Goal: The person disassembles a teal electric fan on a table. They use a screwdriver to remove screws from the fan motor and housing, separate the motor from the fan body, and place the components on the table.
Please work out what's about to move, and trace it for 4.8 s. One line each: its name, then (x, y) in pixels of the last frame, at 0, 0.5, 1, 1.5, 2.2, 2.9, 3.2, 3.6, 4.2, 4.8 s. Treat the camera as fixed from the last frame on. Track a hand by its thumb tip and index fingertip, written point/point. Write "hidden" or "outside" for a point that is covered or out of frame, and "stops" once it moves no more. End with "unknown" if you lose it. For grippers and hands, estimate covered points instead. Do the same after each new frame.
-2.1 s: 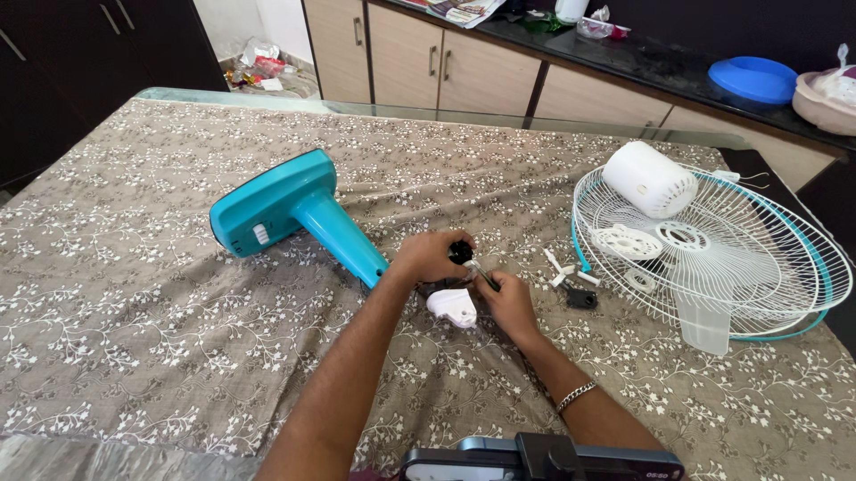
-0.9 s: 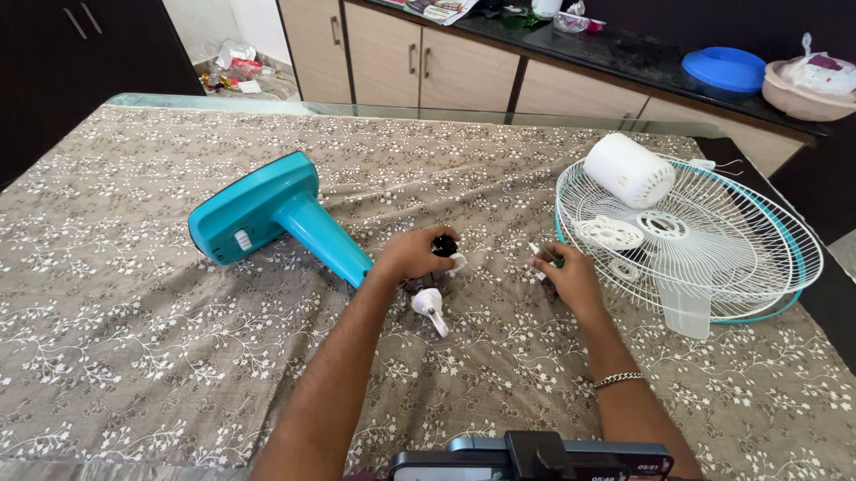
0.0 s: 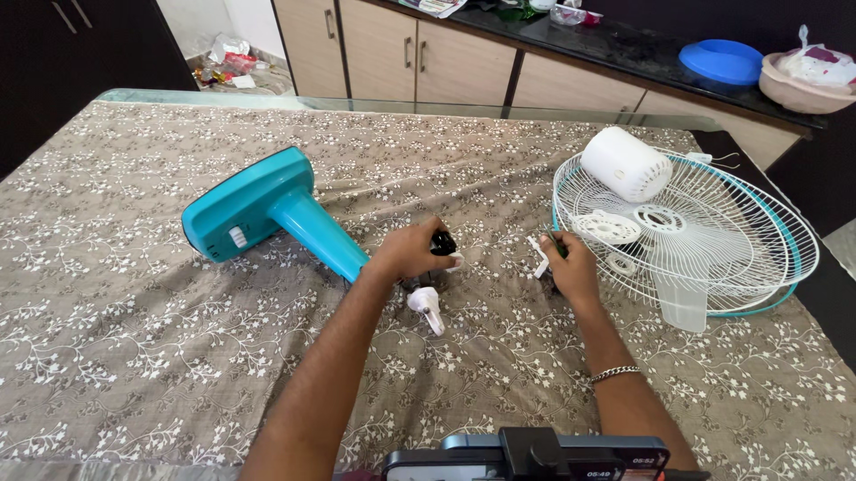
fan motor with black gearbox: (429, 257) (427, 266) stops
green-handled screwdriver: (558, 243) (502, 256) (478, 280) (466, 290) (466, 290) (468, 283) (469, 283) (476, 279) stops
white plastic neck bracket: (425, 306) (402, 313) (394, 321) (400, 325) stops
left hand: (456, 265)/(442, 232) (438, 300)/(457, 258) (437, 295)/(440, 260) (440, 289)/(441, 260) (441, 287)/(440, 260) (446, 288)/(443, 258) (444, 287)/(451, 261) (449, 285)/(449, 272) stops
right hand: (543, 239)/(549, 239) (496, 257)/(487, 262) (474, 279)/(467, 283) (471, 282)/(463, 299) (468, 281)/(463, 300) (466, 290)/(465, 277) (465, 287)/(467, 284) (473, 278)/(480, 276) (476, 274)/(489, 297) (475, 283)/(474, 289)

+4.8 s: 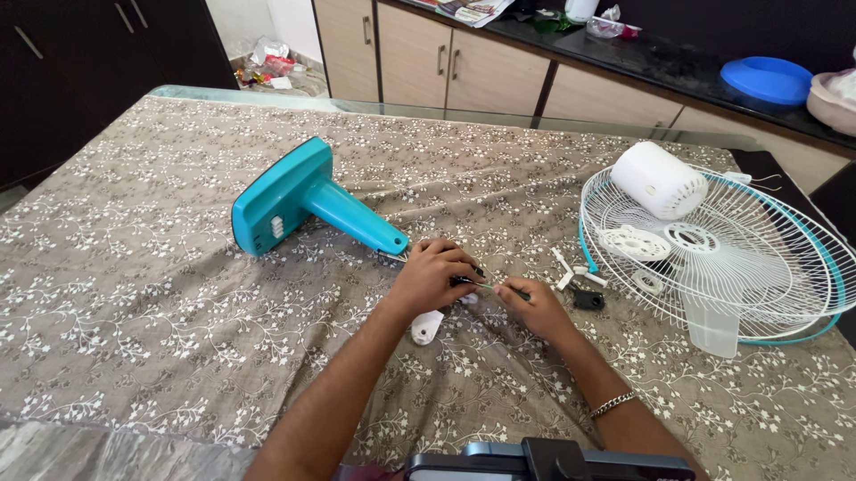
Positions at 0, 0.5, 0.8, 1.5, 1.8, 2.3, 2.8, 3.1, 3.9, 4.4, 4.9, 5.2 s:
right hand: (500, 291)/(498, 297) (496, 293)/(501, 299) (500, 297)/(500, 296) (494, 295)/(504, 292) (499, 285)/(504, 289) (506, 279)/(506, 290) (497, 289)/(499, 284) (504, 289)/(502, 283) (505, 291)/(506, 283) (505, 286)/(499, 279) (505, 289)/(505, 287) (505, 289)/(505, 285)

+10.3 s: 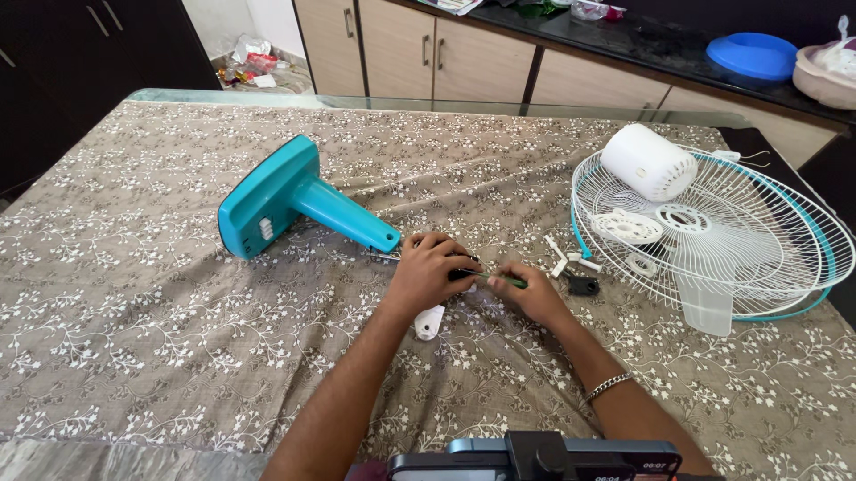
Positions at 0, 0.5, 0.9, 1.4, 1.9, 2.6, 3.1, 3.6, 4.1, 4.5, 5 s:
right hand: (493, 284)/(497, 287) (497, 275)/(498, 269) (489, 283)/(497, 275) (487, 287)/(494, 280) (500, 283)/(495, 283) (499, 285)/(497, 291) (491, 289)/(493, 290) (497, 285)/(493, 288) (496, 280)/(494, 279) (490, 286)/(493, 288) (490, 287)/(493, 278)

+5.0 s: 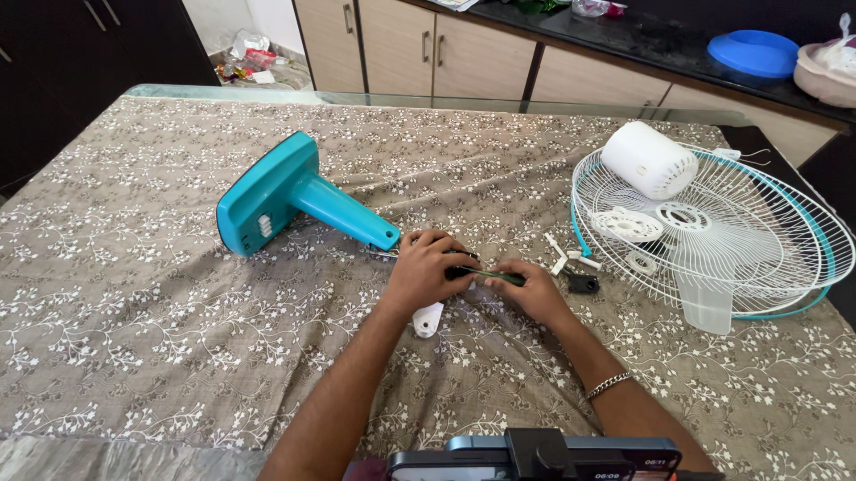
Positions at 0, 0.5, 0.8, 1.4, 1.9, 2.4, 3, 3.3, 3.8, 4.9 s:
left hand: (472, 280)/(472, 267) (472, 280)/(471, 266) (471, 279)/(471, 267) (473, 278)/(471, 266) (472, 278)/(471, 266) (472, 278)/(471, 266) (470, 281)/(471, 266) (467, 280)/(467, 247) (460, 279)/(465, 244) (458, 273)/(456, 263)

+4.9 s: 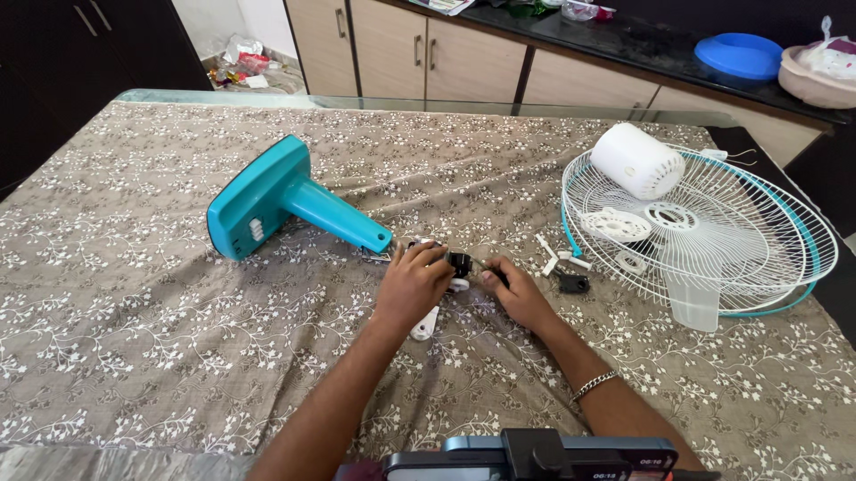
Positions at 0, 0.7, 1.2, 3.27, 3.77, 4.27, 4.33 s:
left hand: (451, 276)/(448, 266) (452, 269)/(449, 256) (477, 272)/(474, 263) (451, 269)/(449, 245) (365, 228)/(354, 230) (352, 234)/(330, 235) (352, 233)/(328, 233)

